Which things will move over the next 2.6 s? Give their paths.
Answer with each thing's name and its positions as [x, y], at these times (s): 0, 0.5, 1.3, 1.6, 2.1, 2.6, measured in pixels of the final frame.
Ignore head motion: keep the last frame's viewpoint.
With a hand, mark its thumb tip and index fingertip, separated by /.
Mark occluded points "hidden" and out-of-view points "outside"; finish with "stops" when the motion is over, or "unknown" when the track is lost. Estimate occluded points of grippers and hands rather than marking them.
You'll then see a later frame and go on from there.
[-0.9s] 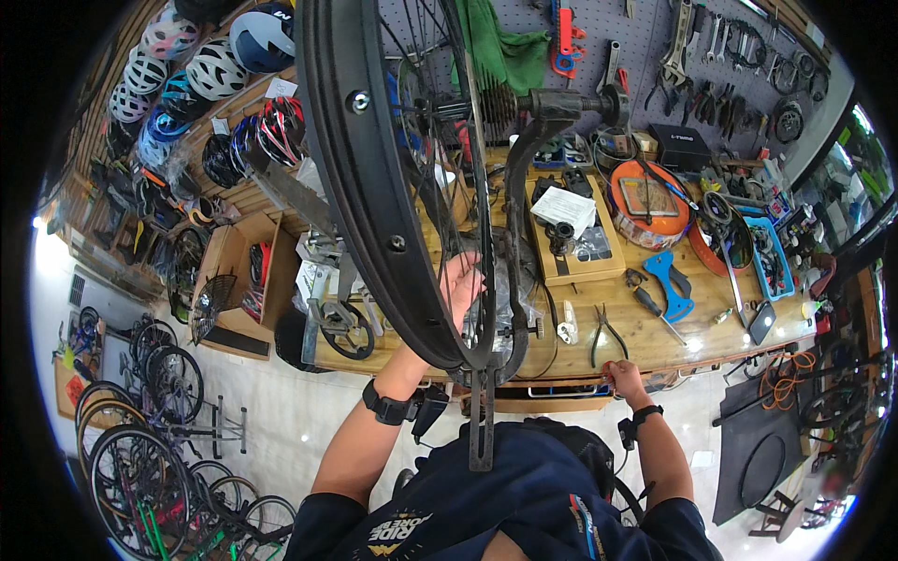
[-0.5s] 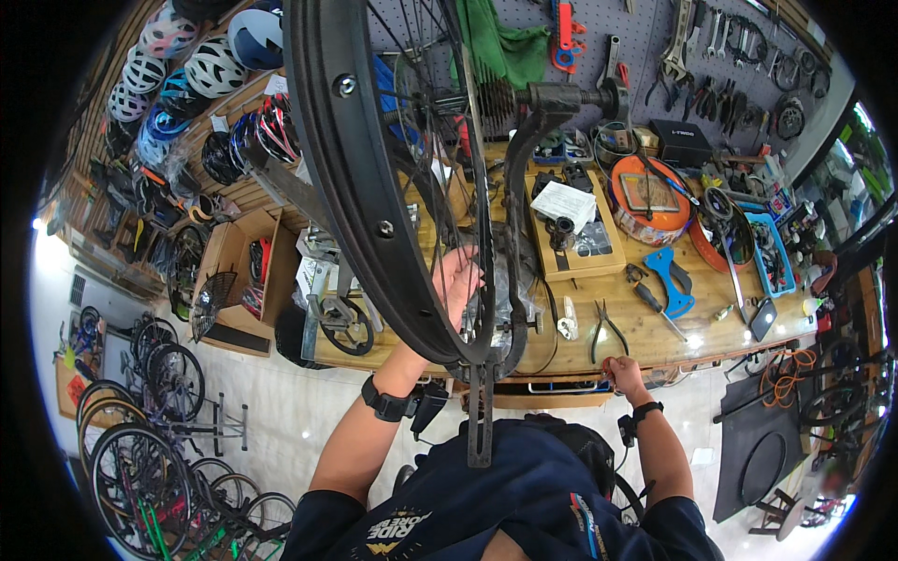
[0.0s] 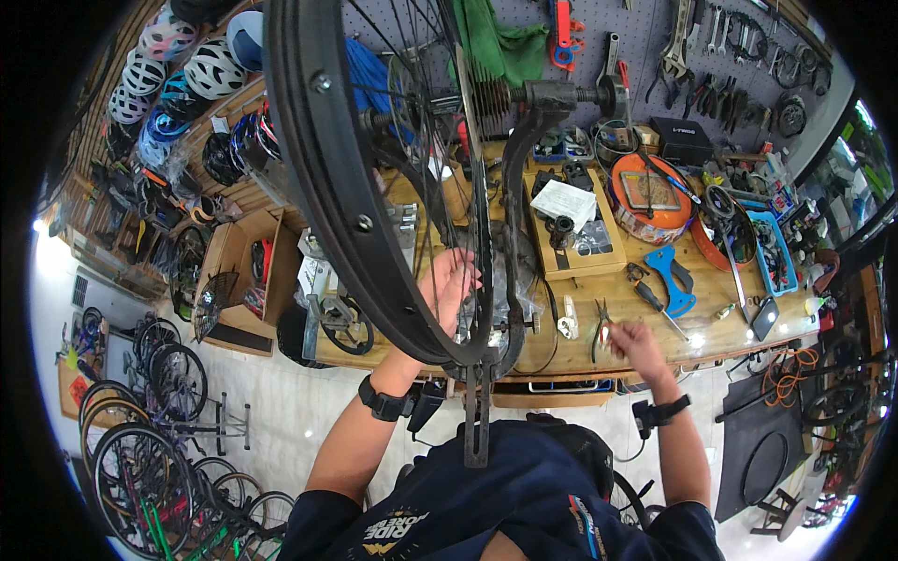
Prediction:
red spoke wrench: [605, 334] [485, 297] [473, 296] [476, 296] [478, 301] [478, 287]
black spoked bicycle wheel: [387, 182] [383, 179] [380, 181] [385, 178] [388, 182] [407, 185]
right hand: [611, 331]/[606, 343] [495, 296]/[490, 307] [473, 297]/[468, 302] [477, 301]/[471, 305] [477, 309]/[470, 313] [458, 302]/[468, 275]

